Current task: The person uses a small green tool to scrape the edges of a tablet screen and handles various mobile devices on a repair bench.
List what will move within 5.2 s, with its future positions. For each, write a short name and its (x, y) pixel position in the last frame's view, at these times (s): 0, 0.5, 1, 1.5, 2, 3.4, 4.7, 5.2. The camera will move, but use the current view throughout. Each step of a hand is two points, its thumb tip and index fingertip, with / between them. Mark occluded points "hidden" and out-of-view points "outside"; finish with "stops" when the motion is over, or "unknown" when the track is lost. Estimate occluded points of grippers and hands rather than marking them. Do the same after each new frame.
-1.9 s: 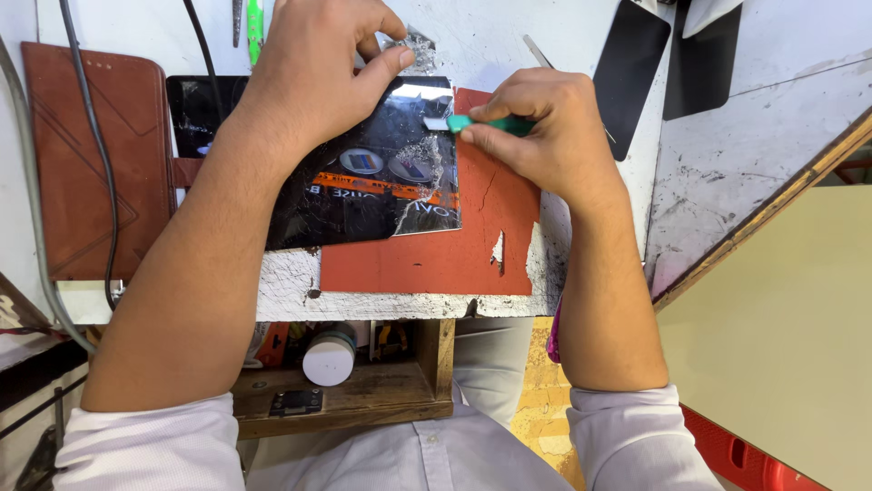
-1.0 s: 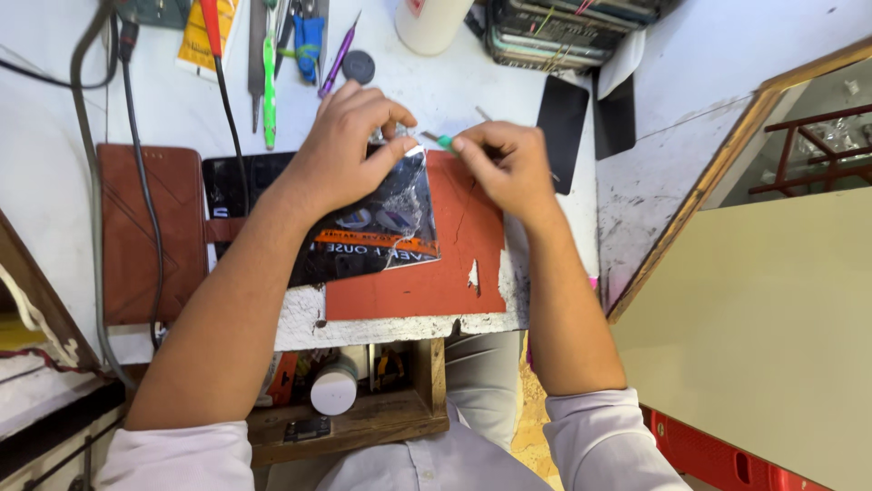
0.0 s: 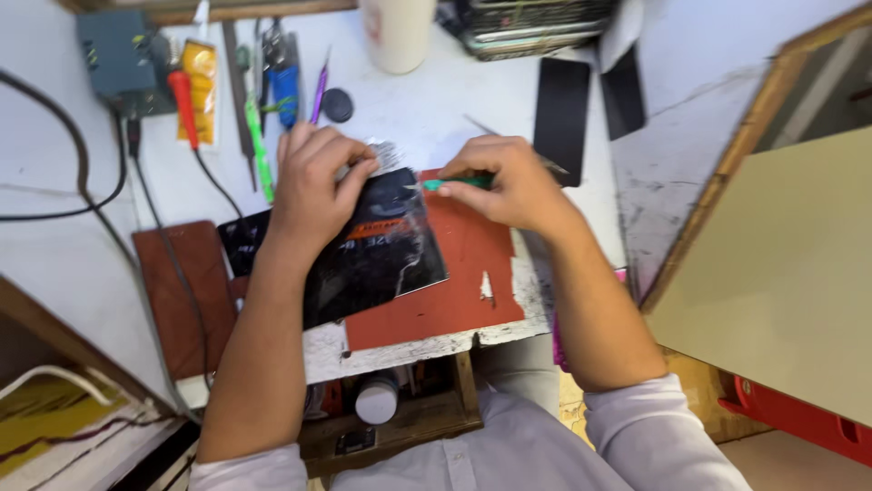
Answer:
small green scraper tool: (456, 183) (459, 194) (450, 199) (448, 199) (446, 197) (442, 191) (445, 196) (441, 187)
left hand: (372, 160)/(363, 159) (372, 156)/(362, 152) (357, 148)/(342, 145) (359, 153)/(343, 159) (367, 161)/(353, 166) (405, 205)/(400, 172) (365, 147)/(356, 142) (369, 152)/(358, 145)
right hand: (443, 191)/(444, 179) (453, 210)/(447, 191) (447, 213)/(438, 197) (445, 214)/(435, 197) (439, 212)/(432, 193) (437, 208)/(430, 188) (436, 210)/(433, 193) (431, 200)/(432, 186)

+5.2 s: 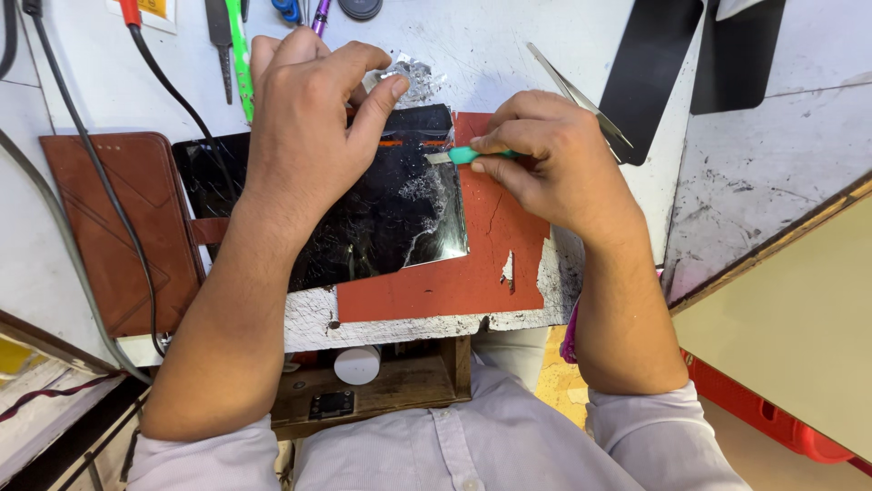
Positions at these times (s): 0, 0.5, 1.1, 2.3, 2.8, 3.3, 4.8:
small green scraper tool: (490, 153) (495, 137) (493, 161) (519, 129) (525, 122) (532, 119) (526, 144)
left hand: (398, 85)/(381, 70) (429, 139)/(426, 123) (391, 92)/(381, 94) (405, 85)/(398, 79) (432, 107)/(397, 114) (449, 98)/(437, 83) (419, 66)/(416, 58)
right hand: (474, 167)/(479, 149) (478, 147)/(483, 127) (481, 177)/(476, 156) (499, 134)/(496, 119) (505, 125)/(502, 107) (515, 123)/(513, 105) (508, 157)/(502, 130)

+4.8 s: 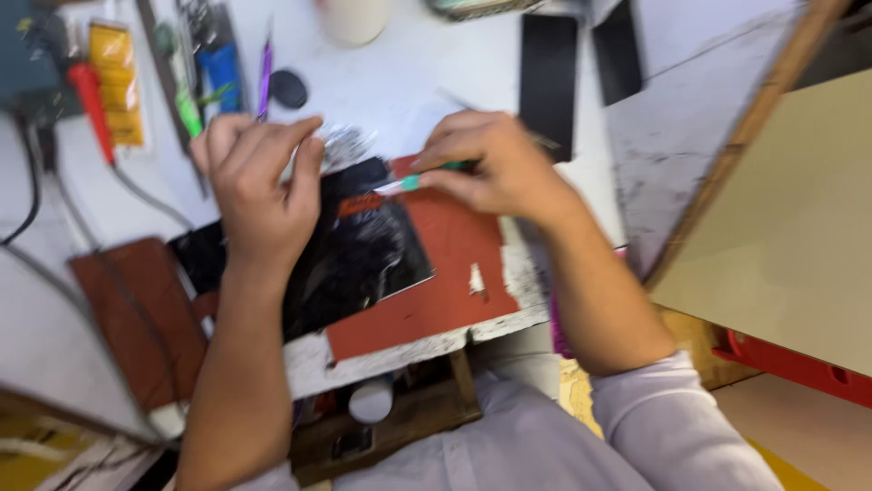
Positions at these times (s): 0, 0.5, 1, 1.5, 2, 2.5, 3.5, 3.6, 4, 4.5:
small green scraper tool: (439, 172) (426, 186) (422, 184) (419, 183) (420, 182) (420, 179) (418, 160) (412, 160) (407, 167) (429, 171)
left hand: (323, 135)/(321, 130) (306, 133)/(303, 128) (305, 142)/(303, 133) (315, 140)/(307, 136) (321, 140)/(312, 138) (320, 144)/(311, 143) (369, 177)/(361, 170) (379, 167)/(369, 161) (393, 163)/(375, 169) (331, 161)/(318, 179)
right hand: (426, 187)/(413, 166) (418, 203)/(411, 186) (416, 203)/(406, 184) (411, 201)/(404, 180) (410, 200)/(408, 182) (411, 196)/(405, 180) (414, 169)/(414, 163) (410, 170)/(410, 164) (406, 176)/(403, 169) (419, 190)/(413, 164)

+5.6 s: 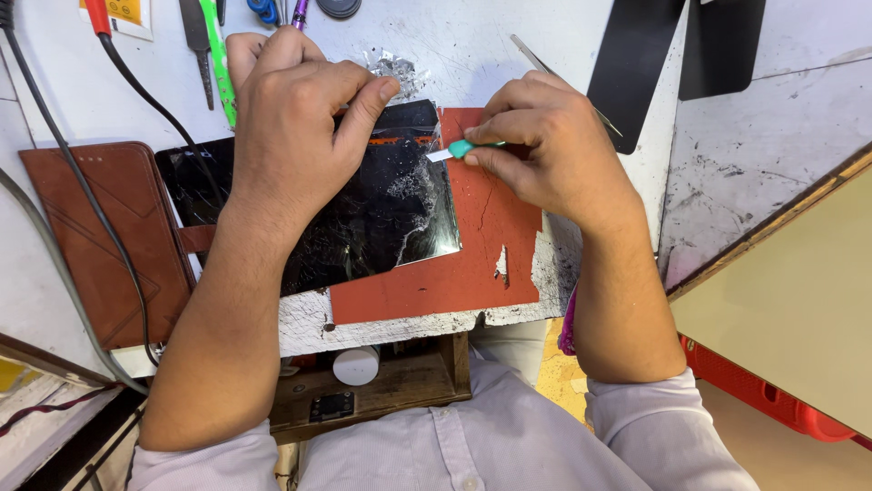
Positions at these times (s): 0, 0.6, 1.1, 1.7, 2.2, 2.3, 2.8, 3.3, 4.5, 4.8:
right hand: (469, 162)/(472, 139) (464, 161)/(471, 140) (467, 159)/(473, 137) (474, 153)/(475, 129) (472, 158)/(473, 136) (471, 160)/(474, 137) (468, 157)/(472, 134) (465, 143)/(469, 124) (465, 160)/(471, 139) (463, 157)/(473, 140)

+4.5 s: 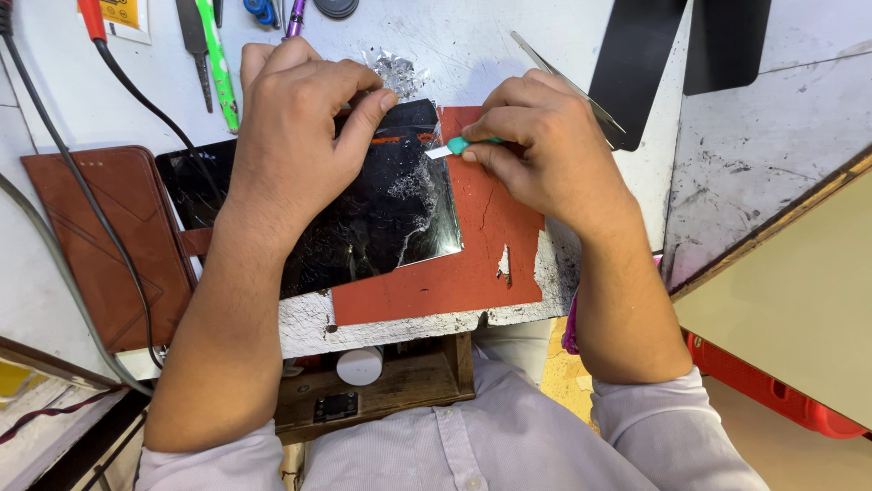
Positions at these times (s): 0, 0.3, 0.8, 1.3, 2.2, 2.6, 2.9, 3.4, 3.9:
small green scraper tool: (484, 138) (483, 138) (491, 139) (513, 124) stops
left hand: (384, 98)/(373, 99) (387, 102)/(375, 100) (390, 98)/(376, 91) (391, 97)/(380, 89) (391, 84)/(379, 85) stops

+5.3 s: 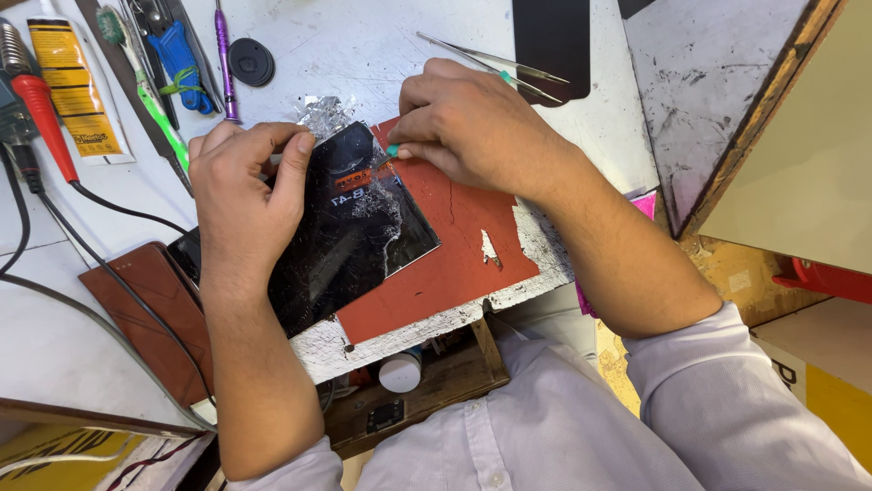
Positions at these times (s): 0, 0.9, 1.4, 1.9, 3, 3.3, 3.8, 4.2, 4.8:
left hand: (311, 135)/(301, 136) (340, 150)/(334, 150) (323, 137)/(319, 134) (309, 129)/(302, 129) (320, 133)/(308, 135) (321, 133)/(308, 142) (320, 135)/(308, 137) stops
right hand: (400, 159)/(396, 143) (395, 140)/(396, 126) (408, 161)/(406, 143) (405, 158)/(406, 141) (404, 160)/(400, 141) (400, 156)/(394, 137) (399, 152)/(392, 141) (398, 157)/(392, 137) (392, 148)/(404, 136)

